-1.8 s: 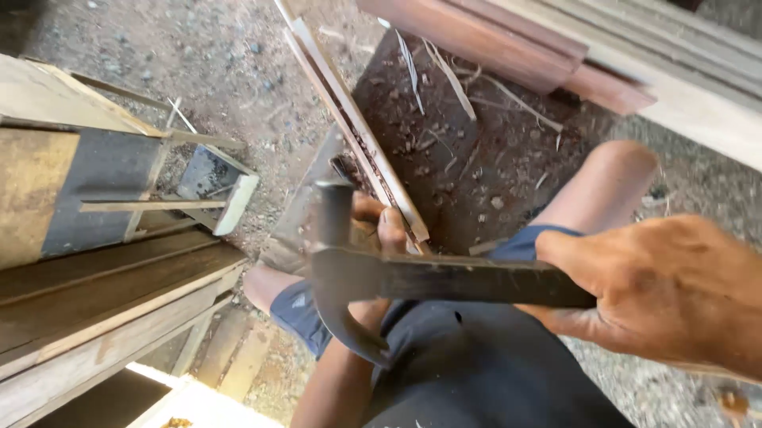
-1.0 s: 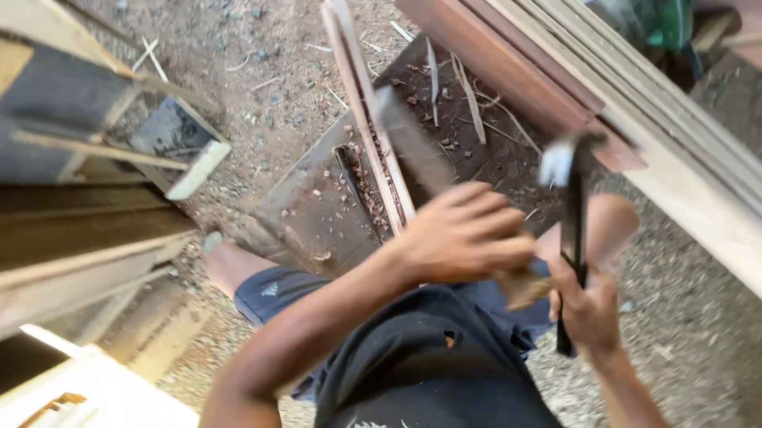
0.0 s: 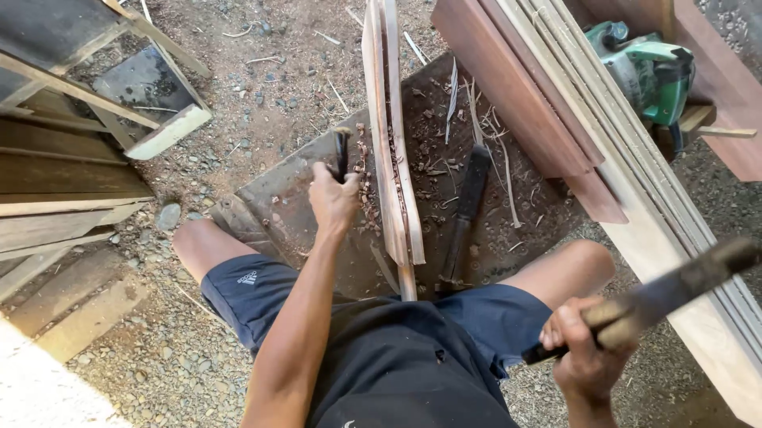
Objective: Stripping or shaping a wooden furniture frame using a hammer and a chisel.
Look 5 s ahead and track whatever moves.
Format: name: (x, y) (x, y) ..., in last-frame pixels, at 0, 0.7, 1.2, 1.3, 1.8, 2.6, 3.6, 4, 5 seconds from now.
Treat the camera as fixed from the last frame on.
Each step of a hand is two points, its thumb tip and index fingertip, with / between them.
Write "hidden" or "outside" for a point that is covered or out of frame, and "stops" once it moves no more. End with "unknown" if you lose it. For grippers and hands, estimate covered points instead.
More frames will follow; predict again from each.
claw hammer: (631, 311) (591, 347) (570, 352) (562, 375) (532, 389) (503, 353) (524, 367) (536, 370) (533, 400)
narrow chisel with frayed handle end: (342, 160) (435, 301) (444, 292) (438, 290) (433, 288) (440, 287) (444, 243) (443, 302) (444, 284)
left hand: (353, 177)/(335, 177) (472, 339)/(446, 330) (460, 330)/(469, 317) (463, 328)/(457, 320) (459, 311)/(423, 317) (467, 267)/(434, 283) (438, 223)/(422, 239) (467, 332)/(429, 336) (475, 296)/(446, 308)
right hand: (566, 313)/(566, 322) (542, 335)/(549, 341) (525, 360)/(533, 346) (520, 359)/(534, 354) (490, 357)/(516, 370) (497, 346)/(521, 337) (497, 355)/(513, 364) (505, 342)/(536, 365) (515, 361)/(522, 357)

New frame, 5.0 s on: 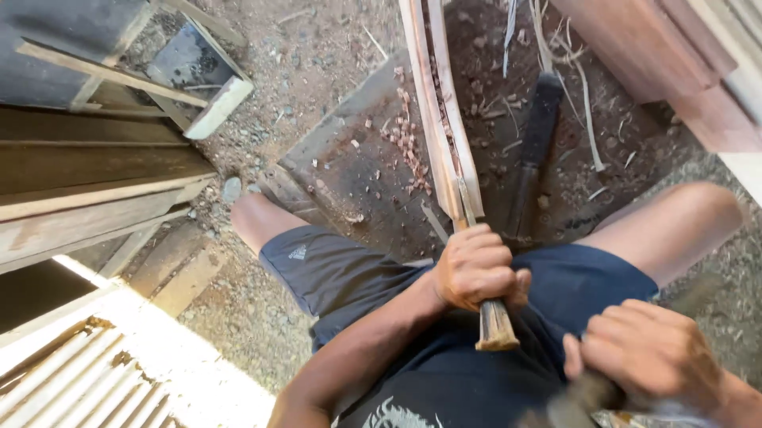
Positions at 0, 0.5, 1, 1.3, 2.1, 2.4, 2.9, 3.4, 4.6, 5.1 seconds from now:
claw hammer: (601, 386) (577, 361) (564, 327) (580, 361) (622, 336) (608, 328) (596, 326) (559, 311) (493, 195) (545, 230)
narrow chisel with frayed handle end: (482, 279) (486, 269) (493, 254) (492, 246) (486, 222) (482, 221) (475, 226) (465, 223) (418, 153) (409, 195)
curved grooved wooden frame piece: (439, 101) (439, 101) (439, 101) (439, 101) (439, 101) (439, 101) (439, 101) (439, 101) (430, 78) (459, 98)
left hand: (528, 270)/(494, 284) (527, 253)/(495, 270) (533, 233)/(500, 255) (530, 232)/(499, 253) (521, 213)/(493, 234) (517, 212)/(490, 230) (507, 212)/(482, 229) (496, 213)/(472, 228) (458, 148)/(423, 135) (443, 178)/(424, 191)
right hand: (579, 341)/(588, 338) (553, 319)/(592, 322) (564, 314)/(593, 305) (577, 317)/(600, 314) (569, 298)/(597, 310) (547, 290)/(581, 298) (551, 291)/(572, 295) (544, 271)/(565, 265) (461, 198)/(458, 188) (510, 227)/(506, 223)

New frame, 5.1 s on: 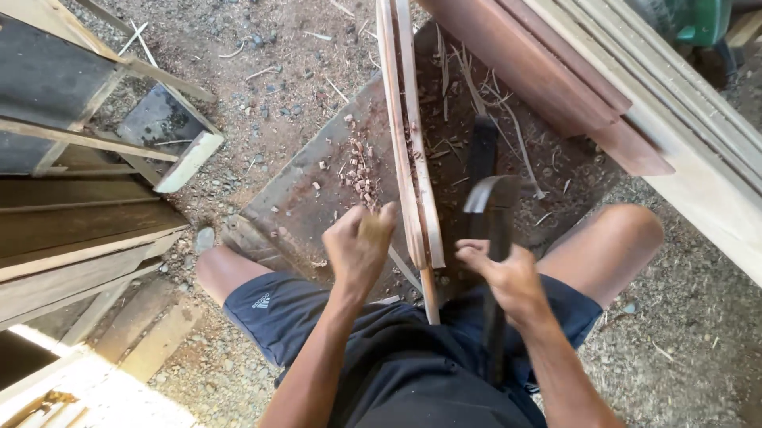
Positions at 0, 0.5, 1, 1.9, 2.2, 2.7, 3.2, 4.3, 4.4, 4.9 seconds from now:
claw hammer: (498, 250) (621, 387) (579, 407) (598, 387) (596, 372) (579, 383) (577, 381) (551, 412) (573, 392) (546, 390)
narrow chisel with frayed handle end: (369, 232) (450, 336) (447, 331) (442, 305) (445, 296) (428, 258) (434, 312) (442, 311) (439, 308) (434, 285)
left hand: (398, 212)/(383, 226) (500, 341)/(469, 348) (492, 317)/(472, 328) (469, 275)/(451, 302) (472, 268)/(454, 295) (459, 245)/(438, 268) (472, 298)/(447, 316) (473, 287)/(450, 315) (472, 286)/(448, 313) (457, 248)/(441, 272)
right hand: (466, 251)/(463, 247) (559, 358)/(572, 359) (543, 372)/(569, 386) (546, 346)/(578, 359) (555, 338)/(582, 351) (538, 344)/(565, 353) (540, 344)/(567, 358) (530, 374)/(562, 376) (538, 356)/(568, 362) (526, 346)/(550, 357)

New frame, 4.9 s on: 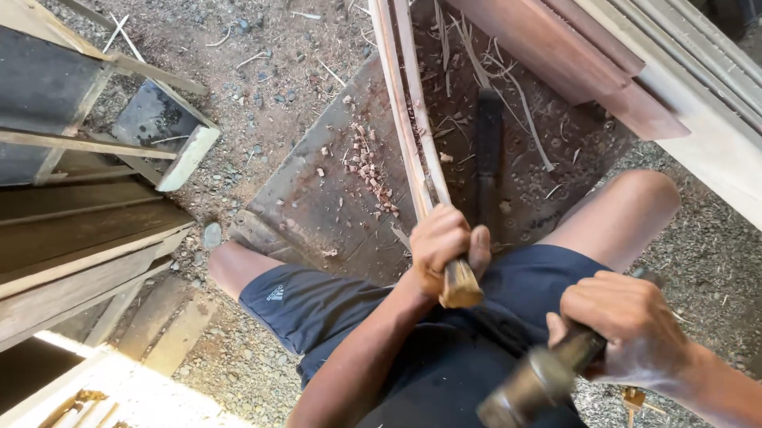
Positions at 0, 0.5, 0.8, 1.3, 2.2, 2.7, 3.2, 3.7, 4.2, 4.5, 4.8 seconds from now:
claw hammer: (569, 353) (566, 297) (553, 298) (545, 294) (558, 343) (556, 331) (542, 323) (534, 302) (538, 341) (546, 349) (549, 344)
narrow chisel with frayed handle end: (450, 256) (391, 184) (390, 180) (471, 308) (468, 290) (458, 284) (451, 271) (440, 259) (442, 255) (442, 270) (443, 276)
left hand: (471, 216)/(457, 242) (423, 185)/(397, 182) (404, 165)/(397, 164) (507, 287)/(493, 295) (505, 256)/(490, 286) (489, 248)/(479, 278) (482, 243)/(470, 272) (470, 228)/(459, 257) (476, 229)/(454, 257) (480, 252)/(455, 274) (474, 244)/(454, 269)
right hand: (546, 312)/(572, 321) (552, 309)/(574, 312) (545, 304)/(574, 316) (544, 301)/(575, 307) (560, 319)/(594, 327) (564, 312)/(589, 319) (571, 296)/(580, 314) (552, 288)/(572, 301) (536, 318)/(559, 322) (536, 326)/(571, 329) (542, 310)/(568, 320)

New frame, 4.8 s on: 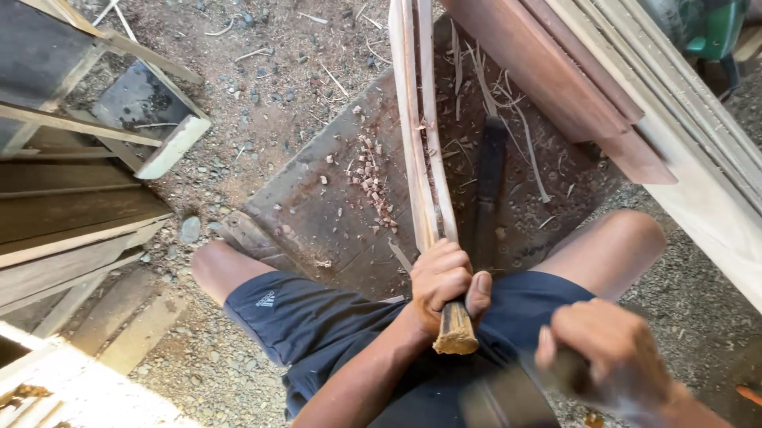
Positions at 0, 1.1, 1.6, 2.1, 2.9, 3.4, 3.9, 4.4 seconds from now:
claw hammer: (548, 380) (525, 331) (559, 385) (560, 381) hidden hidden (546, 318) (545, 306)
narrow chisel with frayed handle end: (450, 297) (456, 284) (469, 304) (469, 296) hidden hidden (471, 262) (472, 274)
left hand: (486, 269)/(461, 292) (491, 251)/(469, 275) (504, 273)/(482, 301) (494, 254)/(478, 288) (438, 239)/(417, 222) (480, 261)/(478, 226) (501, 247)/(476, 267) (503, 256)/(478, 274)
right hand: (544, 344)/(569, 359) (536, 330)/(559, 335) (538, 343)/(567, 356) (533, 324)/(555, 323) unknown

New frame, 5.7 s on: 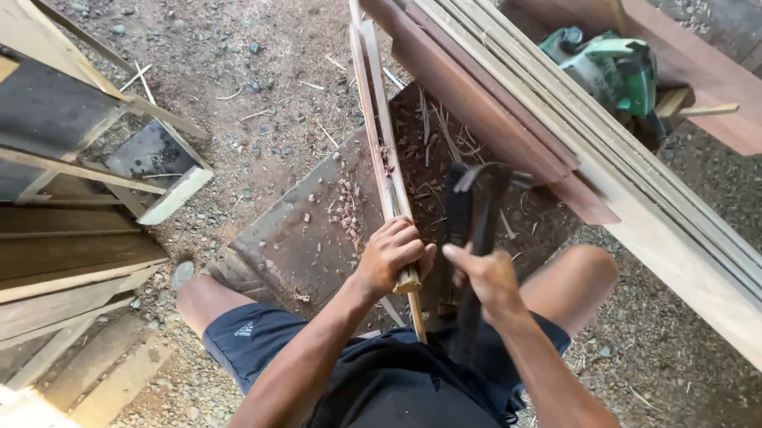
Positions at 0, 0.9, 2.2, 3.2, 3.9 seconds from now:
claw hammer: (480, 238) (443, 255) (506, 222) (518, 13) (523, 121)
narrow chisel with frayed handle end: (402, 252) (347, 108) (337, 50) (372, 56) (415, 219)
curved grooved wooden frame piece: (383, 155) (394, 166) (387, 164) stops
left hand: (433, 244)/(416, 256) (364, 47)/(360, 84) (354, 34)/(357, 51) (384, 48)/(386, 57) (446, 200)/(422, 211)
right hand: (446, 252)/(456, 264) (412, 260)/(422, 269) (488, 235)/(492, 239) (450, 61)/(445, 57) (509, 145)/(514, 138)

